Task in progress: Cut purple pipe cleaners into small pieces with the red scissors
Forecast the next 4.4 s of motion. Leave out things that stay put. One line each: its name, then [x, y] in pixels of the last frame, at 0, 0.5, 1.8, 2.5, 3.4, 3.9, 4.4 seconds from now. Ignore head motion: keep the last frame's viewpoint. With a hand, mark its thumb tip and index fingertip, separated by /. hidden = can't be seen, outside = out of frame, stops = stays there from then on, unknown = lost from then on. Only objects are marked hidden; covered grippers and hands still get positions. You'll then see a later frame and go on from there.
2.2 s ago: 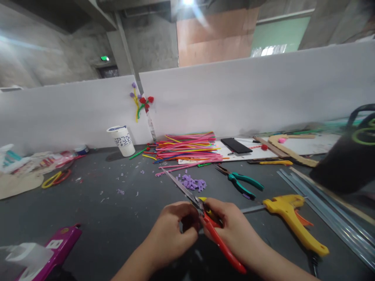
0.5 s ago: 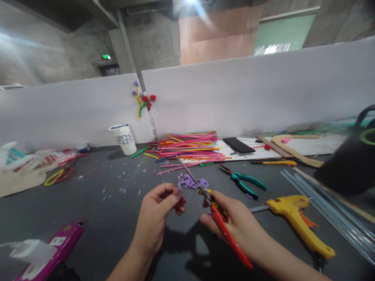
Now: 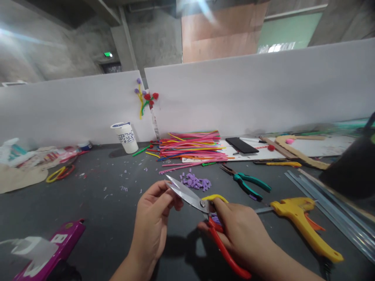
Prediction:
red-handled scissors: [207, 211] [206, 210] [206, 211] [219, 198] [224, 197] [219, 200] [207, 212]
small purple pipe cleaner piece: [173, 187] [171, 187] [171, 187] [205, 210] hidden hidden hidden
small purple pipe cleaner piece: hidden hidden hidden hidden [207, 215] [201, 206] [175, 190]
left hand: [175, 189]/[176, 189] [172, 189]/[173, 188] [171, 189]/[172, 188] [200, 214]/[203, 219] [204, 211]/[202, 218] [201, 210]/[200, 210] [177, 191]/[177, 191]
right hand: [200, 222]/[213, 216] [198, 226]/[212, 214] [199, 223]/[214, 217] [209, 211]/[213, 213] [209, 207]/[213, 213] [207, 217]/[216, 215] [201, 227]/[211, 217]

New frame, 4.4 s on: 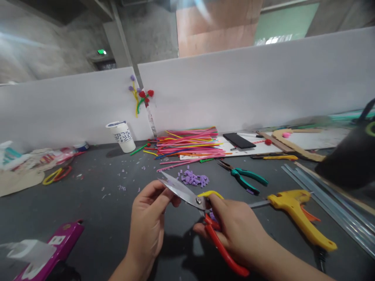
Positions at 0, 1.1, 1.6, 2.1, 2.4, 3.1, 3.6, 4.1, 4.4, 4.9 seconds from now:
red-handled scissors: [204, 208] [203, 207] [213, 202] [214, 195] [219, 192] [212, 200] [205, 209] [206, 216] stops
small purple pipe cleaner piece: hidden hidden hidden hidden [205, 209] [184, 191] [175, 185] stops
left hand: [172, 189]/[172, 189] [170, 187]/[170, 187] [181, 192]/[180, 194] [204, 213]/[209, 216] [203, 213]/[202, 219] [184, 193]/[183, 193] [176, 188]/[177, 189] [175, 187]/[177, 188] stops
right hand: [197, 223]/[208, 213] [197, 221]/[211, 215] [200, 209]/[212, 217] [206, 212]/[210, 212] [207, 205]/[211, 209] [201, 213]/[210, 209] [198, 222]/[213, 220] [197, 231]/[210, 234] [199, 236]/[208, 236] [197, 227]/[215, 230]

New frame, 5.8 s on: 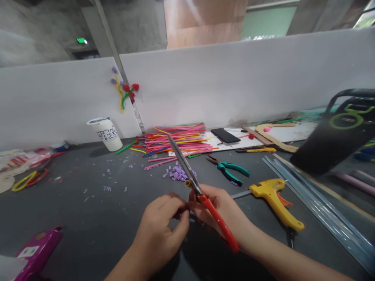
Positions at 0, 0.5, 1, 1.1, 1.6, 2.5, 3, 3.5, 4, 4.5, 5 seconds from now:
red-handled scissors: [199, 194] [202, 193] [202, 191] [197, 197] [191, 203] [190, 202] [195, 200] [208, 189] [208, 185] [217, 171] [213, 167]
small purple pipe cleaner piece: hidden hidden [175, 192] [168, 187] [152, 186] [150, 184] [155, 183] [189, 208] [190, 205] hidden hidden
left hand: [183, 211]/[188, 217] [185, 207]/[187, 210] [177, 196]/[175, 198] [170, 191]/[167, 192] [156, 187]/[155, 186] [154, 187]/[153, 186] [157, 187]/[156, 187] [186, 211]/[187, 216] [184, 197]/[187, 212] [190, 205]/[191, 211] [185, 196]/[185, 204]
right hand: [192, 210]/[196, 209] [191, 204]/[193, 208] [188, 207]/[194, 201] [186, 212]/[194, 204] [182, 218]/[197, 208] [183, 215]/[198, 207] [185, 212]/[197, 208] [190, 202]/[195, 207] [194, 200]/[198, 205] [203, 178]/[209, 183] [204, 176]/[209, 179]

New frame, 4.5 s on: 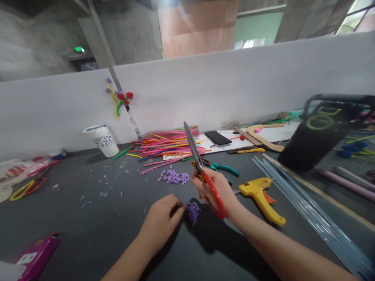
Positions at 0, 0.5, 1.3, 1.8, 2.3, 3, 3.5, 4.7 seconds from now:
red-handled scissors: [203, 173] [200, 169] [200, 168] [193, 174] [189, 175] [201, 181] [198, 193] [199, 195]
bunch of purple pipe cleaner pieces: [175, 178] [175, 178] [184, 179] [184, 181] [180, 188] [185, 205] [185, 222] [190, 225]
left hand: [181, 206]/[181, 212] [176, 198]/[177, 206] [180, 184]/[183, 187] [185, 186]/[183, 190] [181, 186]/[182, 191] [183, 197]/[181, 204] [183, 211]/[184, 217] [185, 216]/[183, 224]
right hand: [190, 180]/[196, 184] [192, 178]/[196, 180] [194, 175]/[197, 179] [186, 185]/[191, 187] [182, 187]/[183, 189] [185, 190]/[191, 199] [183, 204]/[185, 208] [187, 208]/[188, 213]

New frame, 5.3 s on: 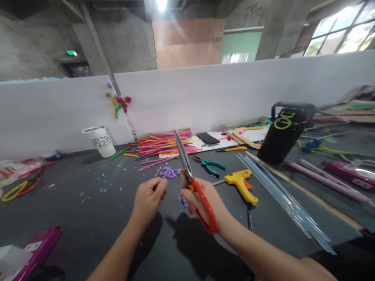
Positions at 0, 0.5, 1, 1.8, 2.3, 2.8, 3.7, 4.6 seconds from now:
red-handled scissors: [192, 180] [192, 179] [200, 173] [188, 185] [192, 190] [190, 194] stops
bunch of purple pipe cleaner pieces: [184, 201] [185, 202] [185, 189] hidden hidden hidden hidden hidden
small purple pipe cleaner piece: hidden hidden hidden [169, 186] [158, 177] [151, 176] stops
left hand: [166, 182]/[165, 196] [182, 190]/[180, 204] [171, 180]/[164, 195] [170, 185]/[165, 181] [161, 180]/[159, 178] [155, 179]/[152, 176] stops
right hand: [183, 193]/[185, 196] [182, 190]/[184, 194] [188, 183]/[191, 187] [179, 195]/[190, 193] [186, 199]/[192, 199] [189, 204]/[199, 198] stops

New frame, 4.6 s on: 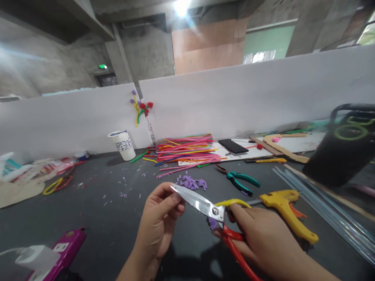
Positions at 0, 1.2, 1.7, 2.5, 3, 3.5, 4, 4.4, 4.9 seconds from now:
red-handled scissors: [219, 218] [229, 205] [228, 206] [218, 215] [218, 214] [217, 213] [232, 203] [226, 211] [226, 210]
small purple pipe cleaner piece: [175, 192] [216, 214] hidden hidden hidden hidden hidden hidden hidden
small purple pipe cleaner piece: hidden hidden [211, 212] [179, 192] [179, 191] [178, 190] [212, 212] hidden hidden
small purple pipe cleaner piece: hidden hidden hidden hidden hidden hidden hidden [215, 212] [204, 207]
left hand: [181, 194]/[176, 190] [216, 222]/[214, 216] [213, 215]/[210, 217] [183, 192]/[182, 192] [183, 193]/[183, 193] [181, 193]/[180, 191] [213, 216]/[211, 218] [219, 231]/[219, 231] [207, 210]/[204, 210]
right hand: [219, 227]/[233, 225] [220, 219]/[225, 220] [219, 219]/[225, 221] [222, 222]/[226, 217] [223, 223]/[226, 219] [222, 221]/[228, 220] [219, 211]/[221, 217] [222, 226]/[227, 227] [216, 222]/[224, 223]

